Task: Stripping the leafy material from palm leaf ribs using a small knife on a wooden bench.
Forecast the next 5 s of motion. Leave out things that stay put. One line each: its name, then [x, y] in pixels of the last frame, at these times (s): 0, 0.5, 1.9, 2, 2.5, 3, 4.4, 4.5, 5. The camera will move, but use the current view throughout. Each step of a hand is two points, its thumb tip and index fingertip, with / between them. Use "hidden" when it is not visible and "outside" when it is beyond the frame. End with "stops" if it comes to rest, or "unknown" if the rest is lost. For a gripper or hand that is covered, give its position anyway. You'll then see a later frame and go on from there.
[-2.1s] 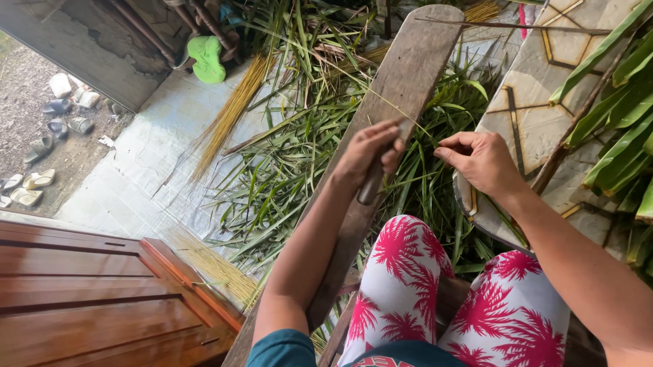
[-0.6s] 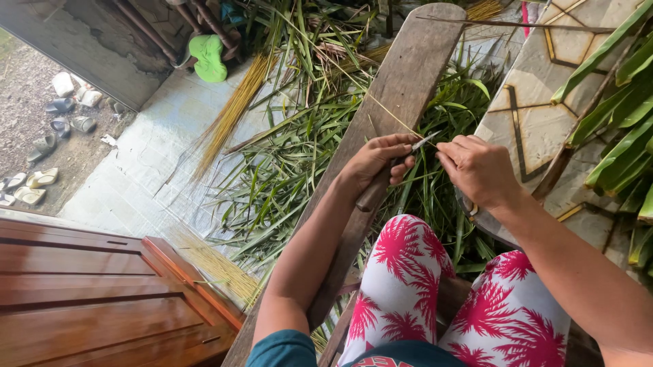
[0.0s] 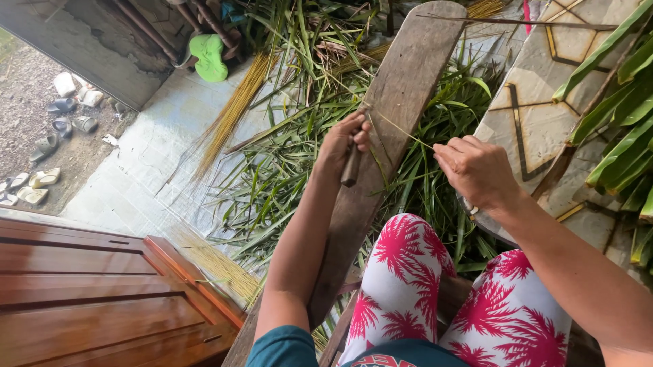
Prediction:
small wooden-handled knife: [357, 145] [321, 135] [374, 153] [397, 151] [391, 157] [412, 172] [404, 162] [405, 160] [382, 158]
thin yellow-green palm leaf rib: [371, 109] [365, 104] [391, 94] [393, 92] [383, 99] [397, 91] [384, 87] [384, 86] [383, 92]
left hand: [363, 118]/[367, 110] [310, 111]/[312, 103] [374, 119]/[380, 109] [399, 134]/[408, 120] [394, 128]/[398, 117] [424, 149]/[431, 137] [415, 139]/[420, 132] [413, 140]/[418, 130] [393, 128]/[401, 119]
right hand: [438, 155]/[438, 154] [440, 150]/[436, 147] [444, 138]/[442, 145] [445, 139]/[441, 144] [433, 151]/[429, 153] [435, 143]/[436, 150] [436, 149]/[435, 145] stops

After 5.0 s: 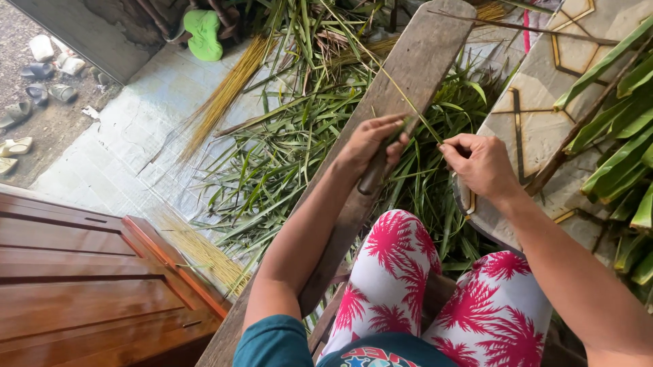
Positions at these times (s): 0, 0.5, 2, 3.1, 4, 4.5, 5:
small wooden-handled knife: [386, 153] [396, 158] [395, 149] [396, 155] [395, 154] [371, 138] [357, 135]
thin yellow-green palm leaf rib: [394, 85] [395, 86] [383, 90] [382, 89] [391, 83] [378, 86] [436, 57]
left hand: [401, 123]/[408, 114] [412, 133]/[418, 126] [407, 126]/[412, 121] [412, 135]/[421, 126] [410, 131]/[420, 118] [381, 111]/[388, 100] [367, 108]/[375, 96]
right hand: [444, 148]/[440, 147] [443, 150]/[438, 148] [438, 149]/[438, 142] [440, 148]/[440, 138] [444, 145]/[442, 140] [441, 150]/[437, 145] [468, 124]/[466, 130]

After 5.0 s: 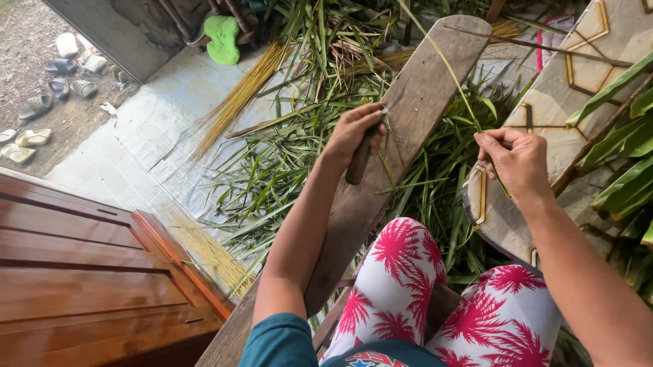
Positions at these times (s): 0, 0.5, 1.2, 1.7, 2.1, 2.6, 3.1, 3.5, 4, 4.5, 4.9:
small wooden-handled knife: [368, 141] [409, 180] [391, 158] [357, 163] [392, 138] [419, 162] [406, 163] [409, 165] [408, 164] [374, 145] [390, 159]
thin yellow-green palm leaf rib: [449, 69] [466, 56] [466, 51] [475, 60] [484, 61] [467, 65] [419, 80] [400, 89] [395, 90] [386, 103] [403, 86]
left hand: [380, 116]/[387, 105] [435, 176]/[428, 177] [397, 149]/[405, 138] [363, 174]/[347, 179] [406, 149]/[415, 130] [423, 170]/[438, 156] [427, 137]/[440, 122] [429, 144]/[440, 140] [425, 146]/[434, 139] [379, 113]/[386, 102] [408, 128]/[421, 113]
right hand: [477, 135]/[476, 141] [486, 126]/[483, 131] [487, 125]/[486, 132] [486, 122]/[485, 130] [490, 118]/[487, 127] [482, 127]/[477, 132] [462, 144]/[452, 149] [455, 151]/[450, 158] [453, 154]/[446, 159] [450, 158]/[441, 163] [460, 152]/[448, 156]

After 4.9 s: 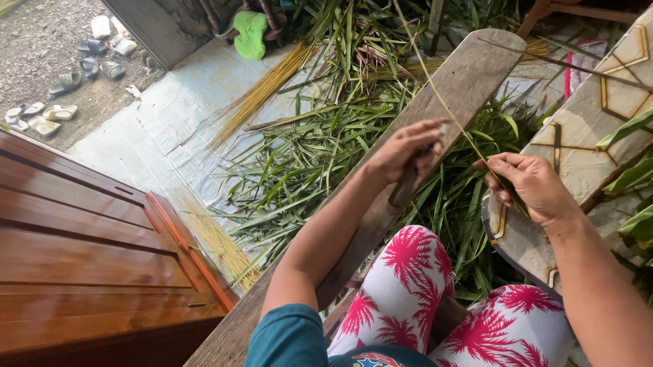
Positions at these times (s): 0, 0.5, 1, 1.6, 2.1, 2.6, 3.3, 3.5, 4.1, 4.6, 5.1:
small wooden-handled knife: [416, 165] [438, 170] [417, 158] [432, 172] [428, 165] [396, 142] [414, 157] [390, 138] [344, 138] [353, 156] [343, 161]
thin yellow-green palm leaf rib: [437, 94] [432, 95] [428, 98] [434, 93] [428, 96] [418, 103] [424, 103] [416, 107] [453, 92] [460, 86] [454, 86]
left hand: [439, 136]/[453, 122] [456, 156]/[468, 147] [435, 132]/[444, 124] [457, 153]/[474, 140] [449, 143]/[458, 136] [407, 111]/[417, 102] [433, 131]/[445, 122] [397, 107]/[408, 96] [340, 125]/[338, 124] [383, 131]/[384, 152] [377, 149]/[365, 160]
right hand: [489, 165]/[476, 168] [489, 164]/[473, 171] [487, 166]/[472, 173] [495, 162]/[478, 171] [489, 164]/[475, 175] [487, 167]/[474, 180] [490, 165]/[476, 178] [490, 166]/[476, 179] [494, 162]/[484, 165] stops

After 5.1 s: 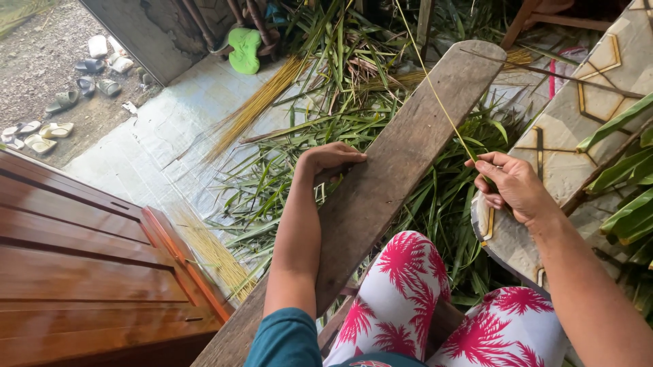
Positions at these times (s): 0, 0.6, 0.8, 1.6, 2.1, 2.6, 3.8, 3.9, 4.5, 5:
small wooden-handled knife: [335, 170] hidden hidden hidden [314, 110] [423, 182] [414, 161] stops
thin yellow-green palm leaf rib: [437, 96] [437, 97] [437, 97] [445, 93] [461, 88] [441, 91] [387, 82] [390, 88] stops
left hand: [367, 158]/[356, 169] [339, 153]/[328, 150] [340, 146]/[326, 146] [328, 144]/[331, 145] [316, 110]/[314, 97] [434, 157]/[446, 153] [423, 142]/[433, 132] [425, 143]/[435, 135] [426, 145]/[432, 138] [426, 146]/[432, 139]
right hand: [475, 166]/[470, 166] [476, 165]/[469, 166] [475, 165]/[471, 166] [478, 170]/[468, 164] [481, 160]/[471, 152] [476, 163]/[469, 160] [442, 146]/[439, 145] stops

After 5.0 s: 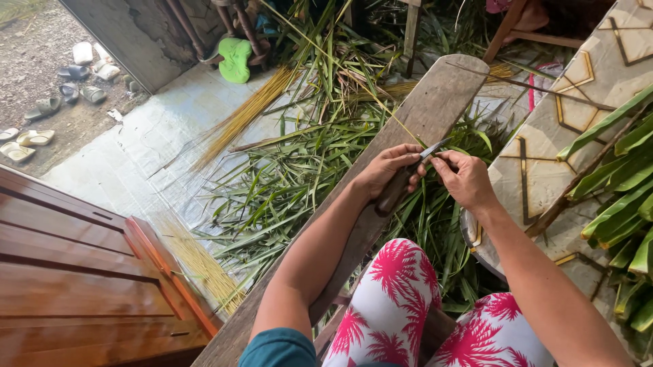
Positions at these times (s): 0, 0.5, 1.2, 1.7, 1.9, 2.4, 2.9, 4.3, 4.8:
thin yellow-green palm leaf rib: [382, 105] [388, 99] [383, 105] [398, 99] [390, 100] [392, 100] [391, 101] [392, 100] [387, 103]
right hand: [432, 159]/[430, 156] [435, 161]/[431, 160] [434, 162]/[432, 161] [435, 164]/[433, 161] [434, 164]/[432, 162] [433, 162]/[431, 163] [438, 161]/[436, 162] [437, 163]/[437, 171] [437, 164]/[434, 168]

